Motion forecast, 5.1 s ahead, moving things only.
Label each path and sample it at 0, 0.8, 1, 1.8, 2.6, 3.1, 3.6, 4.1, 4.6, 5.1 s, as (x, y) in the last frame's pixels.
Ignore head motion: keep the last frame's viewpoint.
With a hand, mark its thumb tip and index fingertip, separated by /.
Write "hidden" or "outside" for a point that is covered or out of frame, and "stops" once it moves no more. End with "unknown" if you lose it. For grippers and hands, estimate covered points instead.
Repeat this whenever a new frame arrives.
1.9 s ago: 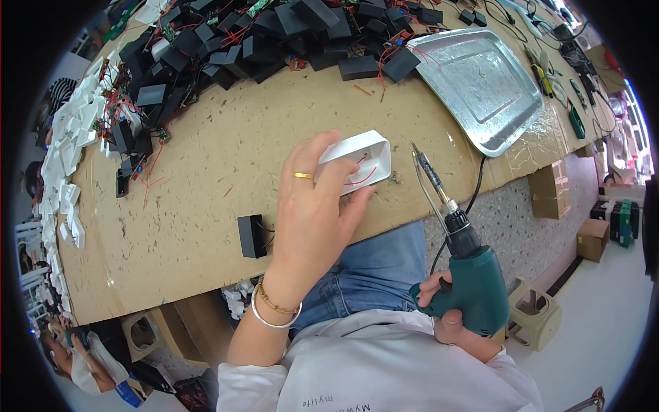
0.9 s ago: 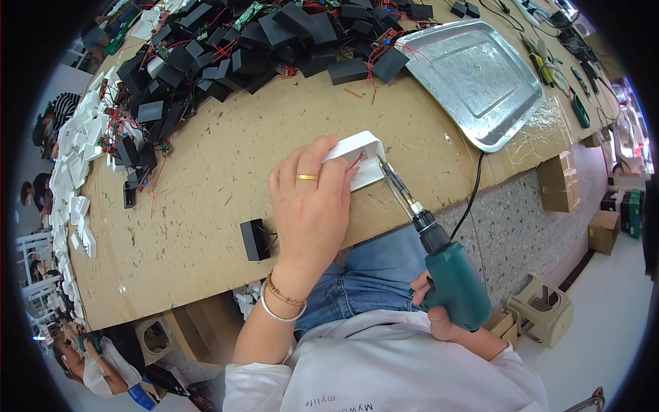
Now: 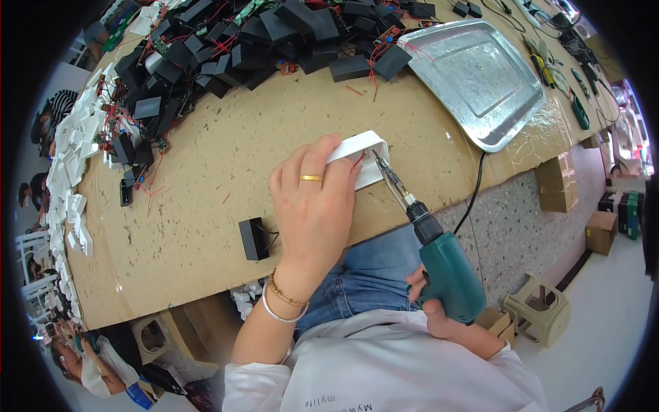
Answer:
green soldering gun: (445, 259) (445, 256) (443, 254) (439, 242) (442, 244) stops
right hand: (414, 305)/(421, 274) (412, 305)/(420, 274) (409, 301)/(418, 269) (405, 293)/(413, 264) (410, 295)/(419, 261) (409, 295)/(414, 267) (407, 292)/(411, 272) (434, 297)/(417, 249) (427, 291)/(413, 253) (433, 290)/(416, 245)

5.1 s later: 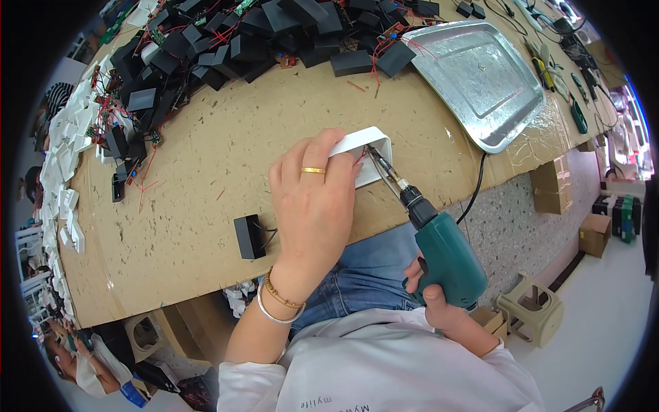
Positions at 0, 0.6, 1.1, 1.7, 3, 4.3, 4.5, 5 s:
green soldering gun: (444, 241) (466, 272) (471, 271) (477, 267) (417, 227) (537, 209) (531, 218) (343, 186)
white plastic housing with red wires: (356, 159) (356, 159) (357, 159) (345, 167) (77, 237) hidden hidden hidden
left hand: (352, 171)/(346, 158) (351, 171)/(346, 160) (352, 170)/(346, 167) (338, 204)/(325, 141) (87, 202)/(75, 216) (186, 156)/(186, 151) (186, 156)/(184, 151) (116, 150)/(117, 140)
right hand: (433, 290)/(414, 244) (443, 325)/(426, 277) (452, 336)/(434, 271) (460, 322)/(441, 260) (407, 268)/(404, 215) (518, 281)/(485, 188) (511, 285)/(483, 200) (360, 237)/(389, 179)

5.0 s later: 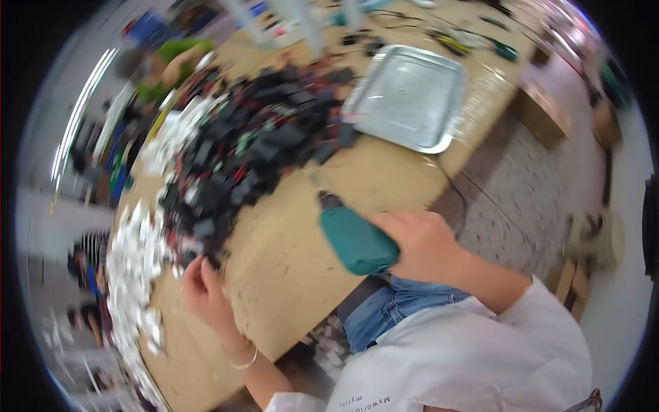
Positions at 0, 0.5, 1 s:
green soldering gun: (352, 235) (411, 113) (469, 138)
left hand: (205, 266)/(202, 260) (260, 254)/(257, 244) (353, 210)/(354, 190)
right hand: (381, 259)/(377, 218) (420, 124)/(421, 104) (493, 153)/(495, 136)

